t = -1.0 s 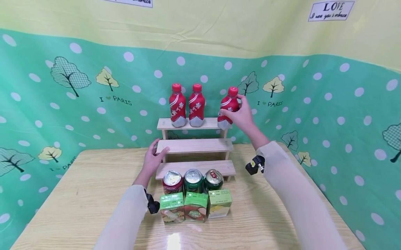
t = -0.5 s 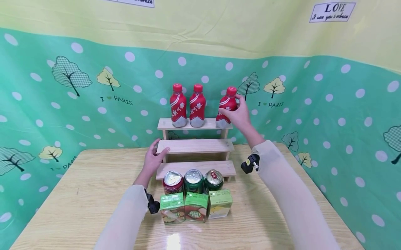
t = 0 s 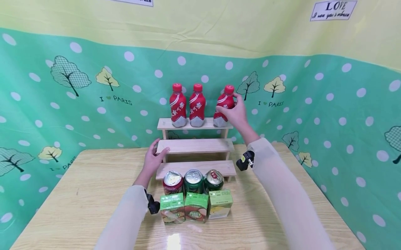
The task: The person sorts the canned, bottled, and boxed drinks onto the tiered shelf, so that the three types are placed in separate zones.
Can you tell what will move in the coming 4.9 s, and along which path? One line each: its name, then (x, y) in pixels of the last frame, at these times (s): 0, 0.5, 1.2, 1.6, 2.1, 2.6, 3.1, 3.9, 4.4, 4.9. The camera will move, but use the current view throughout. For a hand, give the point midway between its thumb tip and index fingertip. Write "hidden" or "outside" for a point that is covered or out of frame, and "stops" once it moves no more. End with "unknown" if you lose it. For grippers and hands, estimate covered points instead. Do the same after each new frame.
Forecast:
red plastic drink bottle: (224, 108) (219, 108) (216, 107) stops

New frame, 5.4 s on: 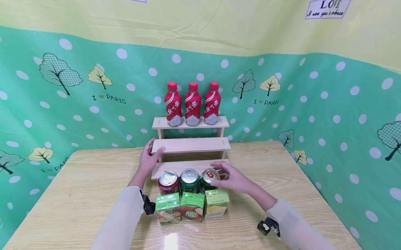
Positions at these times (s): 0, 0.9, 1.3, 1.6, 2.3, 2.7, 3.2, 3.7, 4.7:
dark green and white can: (210, 180) (210, 179) (210, 179) (211, 179) (215, 179) (219, 177) (222, 175) (224, 172) (221, 165)
right hand: (209, 175) (204, 179) (204, 178) (204, 179) (209, 176) (214, 174) (218, 170) (220, 165) (217, 155)

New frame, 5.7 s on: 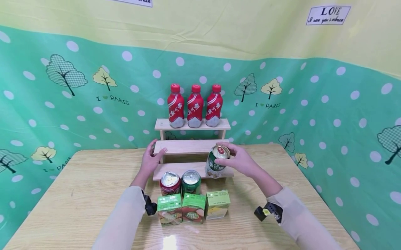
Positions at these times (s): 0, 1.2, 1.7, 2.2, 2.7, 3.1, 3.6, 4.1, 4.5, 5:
dark green and white can: (217, 161) (208, 150) (201, 146) (194, 142) (188, 139) (183, 137) (179, 137) stops
right hand: (214, 152) (204, 140) (196, 135) (189, 131) (183, 128) (179, 126) (175, 123) stops

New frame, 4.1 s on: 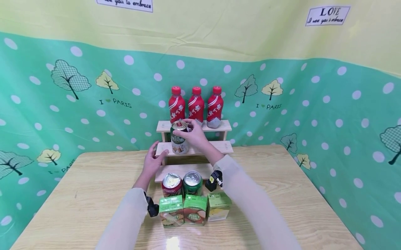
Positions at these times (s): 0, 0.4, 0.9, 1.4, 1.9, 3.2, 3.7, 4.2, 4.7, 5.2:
right hand: (176, 125) (175, 124) (175, 124) (179, 125) (185, 131) (192, 171) (189, 179) (187, 183) stops

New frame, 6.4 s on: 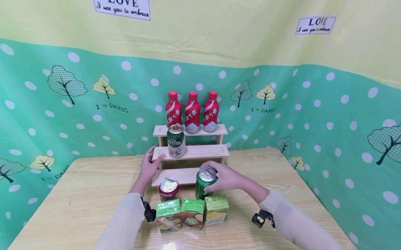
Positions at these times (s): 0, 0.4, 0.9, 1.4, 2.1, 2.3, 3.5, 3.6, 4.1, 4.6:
green 7-Up can: (206, 183) (214, 178) (223, 167) (223, 155) (215, 149) (212, 147) (200, 142) stops
right hand: (200, 181) (209, 174) (219, 161) (219, 148) (211, 141) (208, 140) (197, 133) stops

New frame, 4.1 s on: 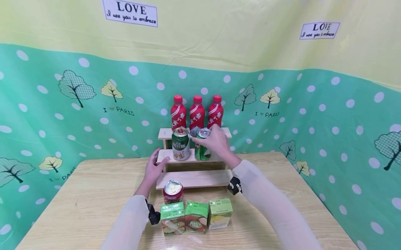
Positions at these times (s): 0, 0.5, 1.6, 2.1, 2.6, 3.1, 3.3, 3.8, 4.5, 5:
right hand: (199, 135) (199, 135) (198, 136) (199, 135) (205, 144) (198, 155) (193, 159) (178, 176) (167, 189) (166, 191)

